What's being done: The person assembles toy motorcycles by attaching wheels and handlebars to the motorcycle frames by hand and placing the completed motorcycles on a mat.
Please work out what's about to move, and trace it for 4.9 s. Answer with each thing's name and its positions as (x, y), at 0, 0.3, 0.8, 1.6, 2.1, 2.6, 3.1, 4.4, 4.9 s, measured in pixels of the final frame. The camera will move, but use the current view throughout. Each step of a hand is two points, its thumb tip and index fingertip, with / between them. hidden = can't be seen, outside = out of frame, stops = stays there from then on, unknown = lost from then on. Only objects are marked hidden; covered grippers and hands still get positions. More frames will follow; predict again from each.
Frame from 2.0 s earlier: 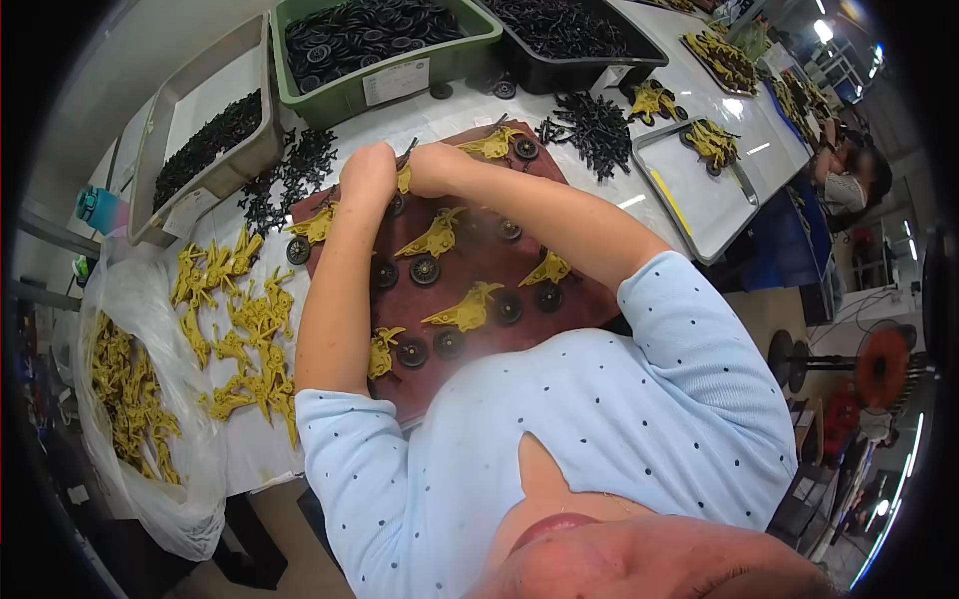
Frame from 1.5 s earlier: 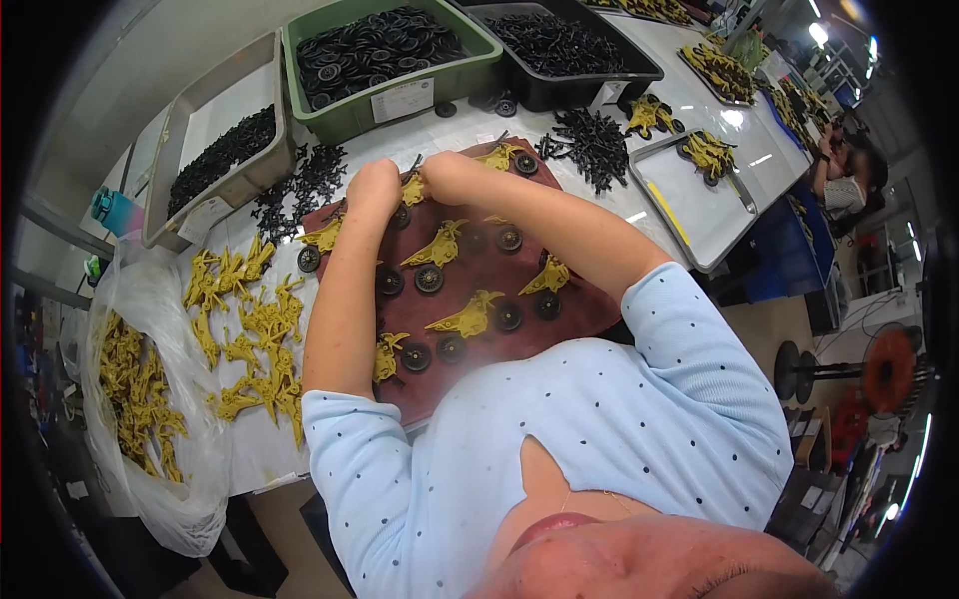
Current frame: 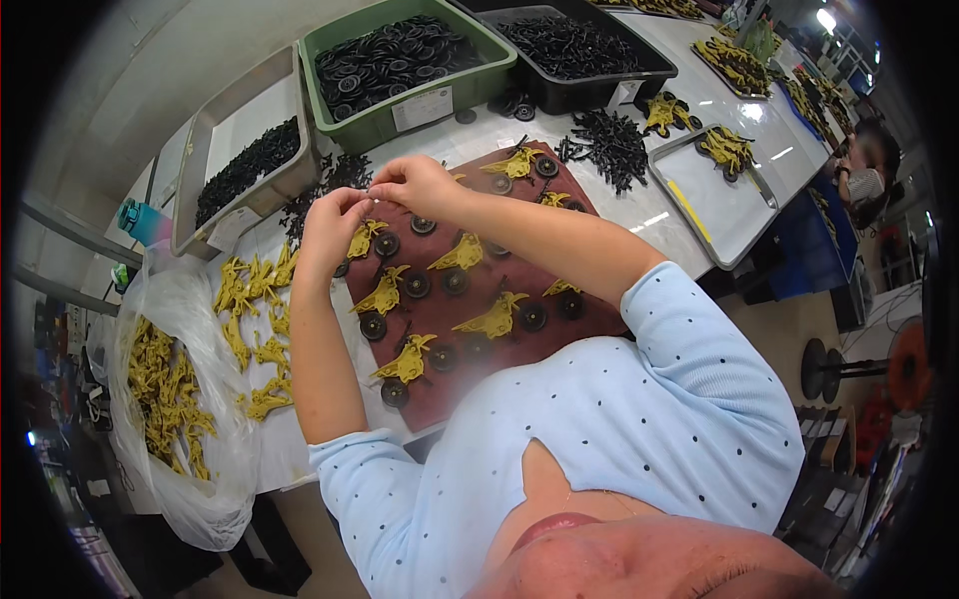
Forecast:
left hand: (370, 206)/(368, 202) (342, 254)/(337, 236) (352, 239)/(341, 238) (340, 235)/(337, 234) (349, 238)/(340, 236) (351, 233)/(342, 233) stops
right hand: (374, 192)/(373, 190) (373, 225)/(372, 220) (378, 243)/(382, 240) (364, 261)/(360, 253) (376, 244)/(381, 237) (381, 244)/(377, 236) (382, 245)/(385, 236) (382, 236)/(388, 225) (384, 232)/(388, 224)

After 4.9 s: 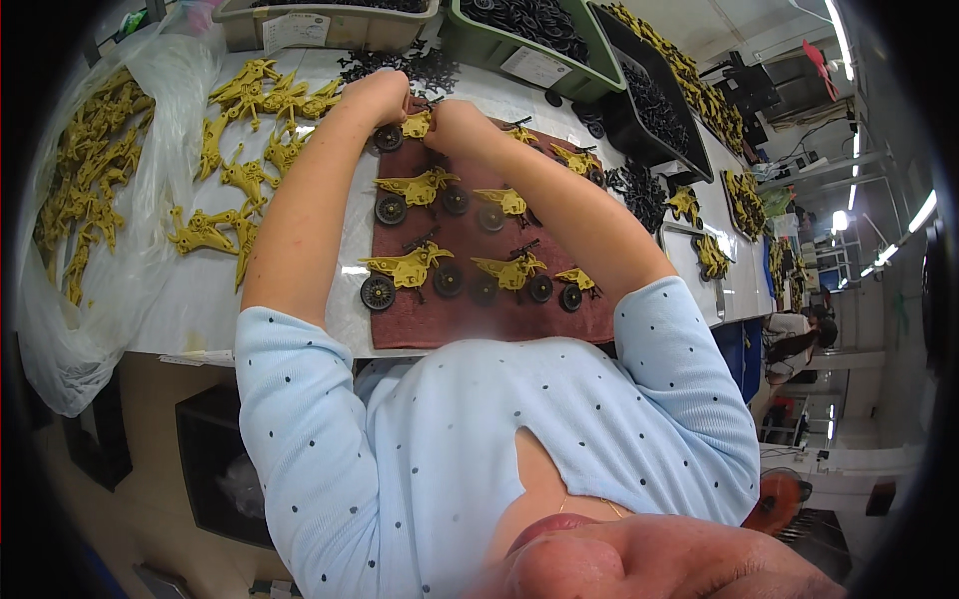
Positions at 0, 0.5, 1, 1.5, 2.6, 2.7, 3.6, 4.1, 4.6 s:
left hand: (393, 119)/(397, 113) (399, 120)/(401, 106) (400, 118)/(400, 113) (402, 119)/(402, 107) (365, 90)/(359, 80) (331, 79)/(328, 69) (286, 319)/(237, 282) (268, 294)/(241, 266) (300, 273)/(259, 233)
right hand: (428, 137)/(435, 133) (423, 141)/(437, 143) (432, 142)/(446, 139) (417, 128)/(434, 143) (421, 136)/(436, 136) (428, 134)/(443, 136) (538, 232)/(535, 228) (334, 210)/(302, 199) (389, 226)/(385, 219)

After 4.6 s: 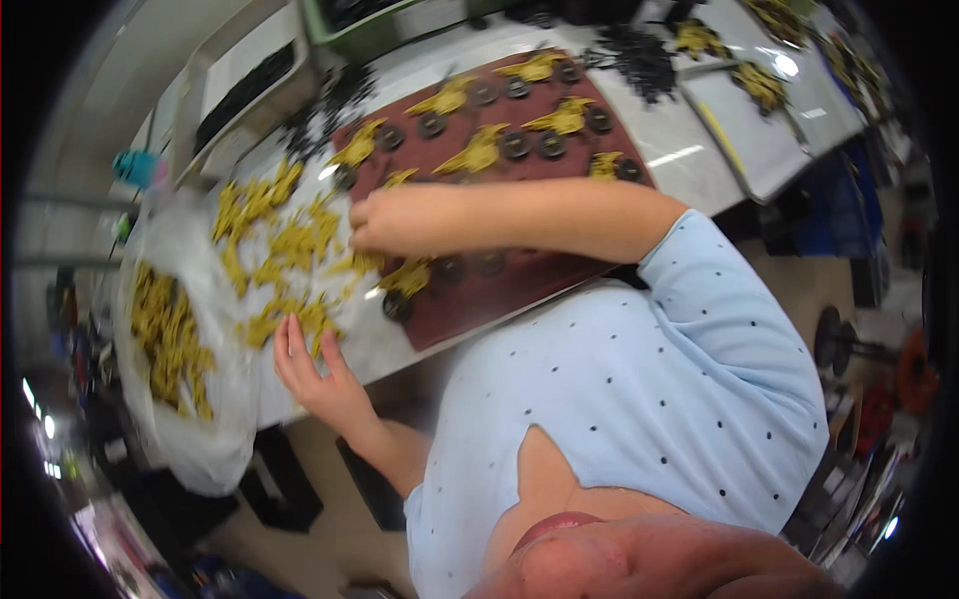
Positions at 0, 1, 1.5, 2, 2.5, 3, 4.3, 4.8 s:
yellow toy motorcycle: (411, 279) (420, 265) (411, 274) (413, 274) (411, 273) (404, 278) (415, 251) (405, 280)
yellow motorcycle frame half: (360, 264) (423, 260) (411, 271) (415, 273) (412, 272) (404, 278) hidden hidden
left hand: (327, 330)/(284, 321) (414, 288)/(400, 261) (417, 291)/(402, 268) (421, 294)/(400, 273) (418, 296)/(400, 273) (402, 292)/(391, 265) (419, 286)/(395, 258) (387, 302)/(379, 275)
right hand: (382, 247)/(376, 243) (453, 259)/(433, 235) (444, 268)/(419, 249) (441, 266)/(423, 246) (438, 267)/(419, 248) (429, 277)/(406, 264) (434, 266)/(422, 242) (431, 282)/(406, 251)

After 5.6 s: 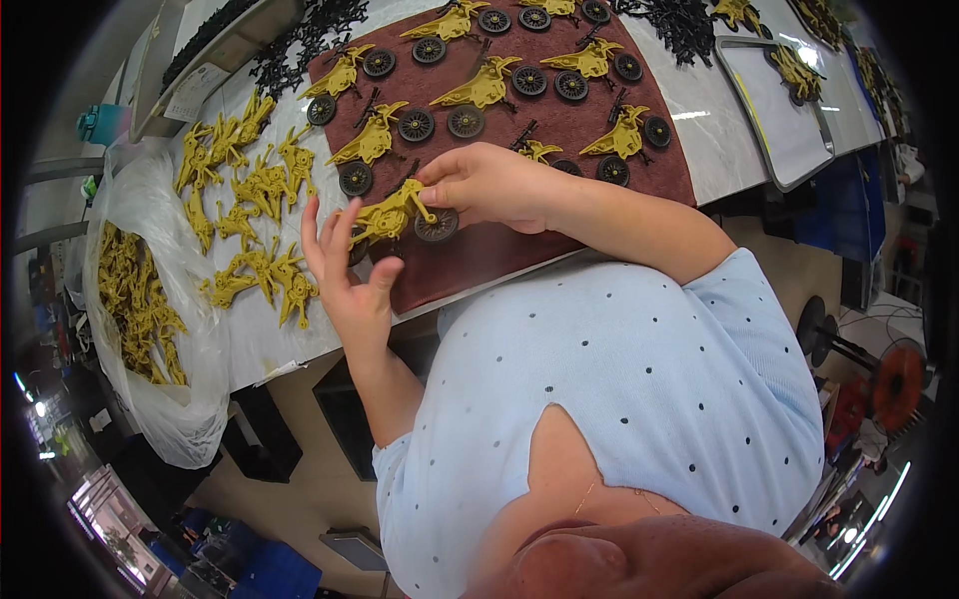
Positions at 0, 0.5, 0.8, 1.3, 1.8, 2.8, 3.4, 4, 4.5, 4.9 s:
yellow toy motorcycle: (388, 219) (390, 227) (388, 239) stops
yellow toy motorcycle: (535, 153) (535, 153) (535, 153) (535, 153) (532, 170) (530, 171) (519, 170) (508, 173) (538, 180) (540, 191)
yellow motorcycle frame half: hidden (294, 294) (292, 284) (309, 267) (521, 174) (522, 175) (515, 172) (506, 174) hidden hidden
left hand: (399, 243)/(354, 203) (399, 254)/(392, 228) (315, 289)/(283, 293) (327, 289)/(289, 263) (509, 206)/(494, 166) (506, 205)/(495, 162) (498, 193)/(493, 158) (492, 189)/(489, 166) (520, 200)/(502, 169) (526, 217)/(515, 187)
right hand: (419, 196)/(415, 187) (435, 210)/(430, 191) (454, 237)/(431, 213) (483, 161)/(470, 138) (538, 180)/(530, 140) (550, 205)/(522, 168) (527, 186)/(510, 162) (518, 187)/(506, 166) (533, 207)/(523, 164) (533, 219)/(535, 178)

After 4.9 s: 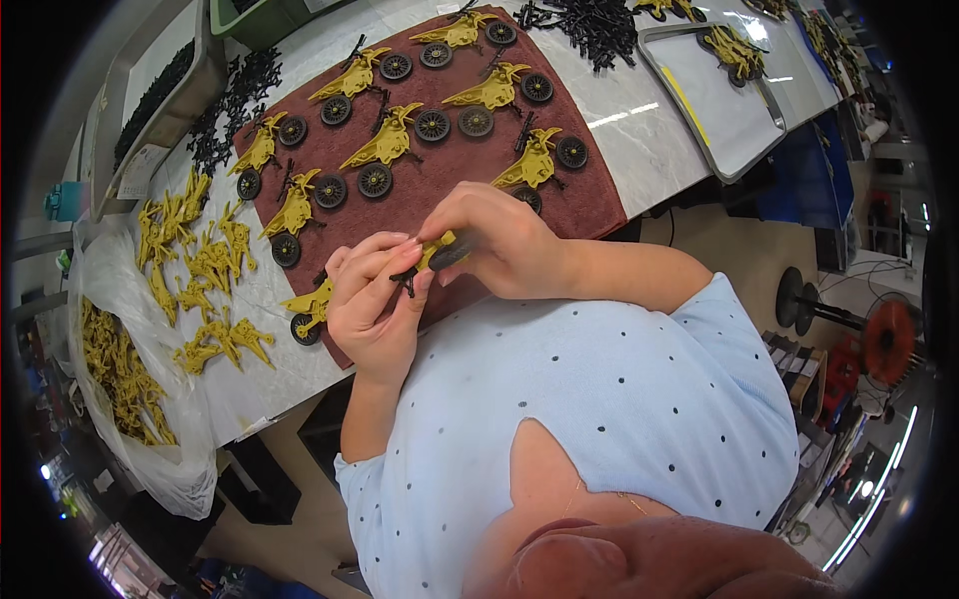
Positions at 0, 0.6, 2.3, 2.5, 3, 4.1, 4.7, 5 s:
yellow toy motorcycle: (430, 255) (449, 152) (430, 222) (426, 224) stops
yellow motorcycle frame half: hidden hidden (246, 346) (246, 346) (247, 334) (573, 151) (540, 155) (538, 160)
left hand: (434, 272)/(416, 247) (452, 306)/(435, 285) (420, 255)/(405, 219) (422, 250)/(408, 217) (262, 343)/(237, 352) (513, 196)/(547, 153) (519, 196)/(506, 155) (528, 199)/(511, 166)
right hand: (443, 271)/(430, 237) (464, 171)/(460, 132) (592, 231)/(593, 218) (592, 227)/(593, 214) (568, 214)/(560, 198) (584, 131)/(557, 124) (544, 156)/(540, 127) (547, 160)/(543, 133)

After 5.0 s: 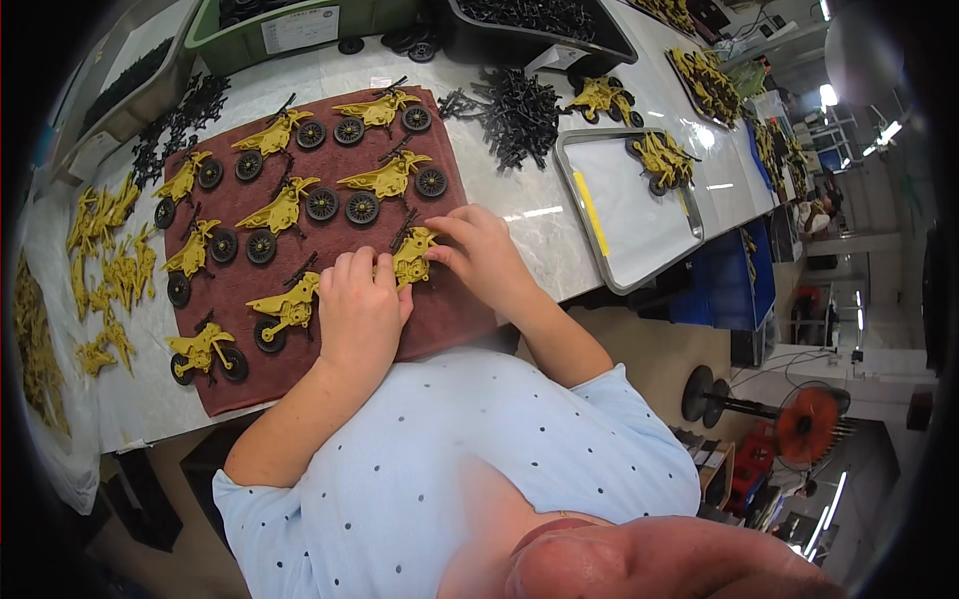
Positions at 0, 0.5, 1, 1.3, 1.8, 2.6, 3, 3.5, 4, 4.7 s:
yellow toy motorcycle: (411, 259) (413, 258) (412, 262) (411, 260) (403, 254) (411, 261) (414, 264) (429, 259) (421, 278) (424, 266)
left hand: (402, 291)/(389, 257) (399, 285)/(392, 252) (397, 290)/(391, 251) (393, 288)/(391, 248) (401, 277)/(394, 242) (403, 278)/(397, 255) (404, 282)/(400, 257) (406, 285)/(402, 251) (406, 295)/(406, 272) (414, 319)/(408, 247)
right hand: (429, 254)/(431, 227) (429, 267)/(438, 238) (431, 266)/(439, 243) (431, 272)/(434, 236) (425, 250)/(411, 236) (432, 269)/(415, 244) (435, 271)/(429, 253) (434, 282)/(433, 227) (417, 300)/(420, 258) (436, 288)/(439, 263)

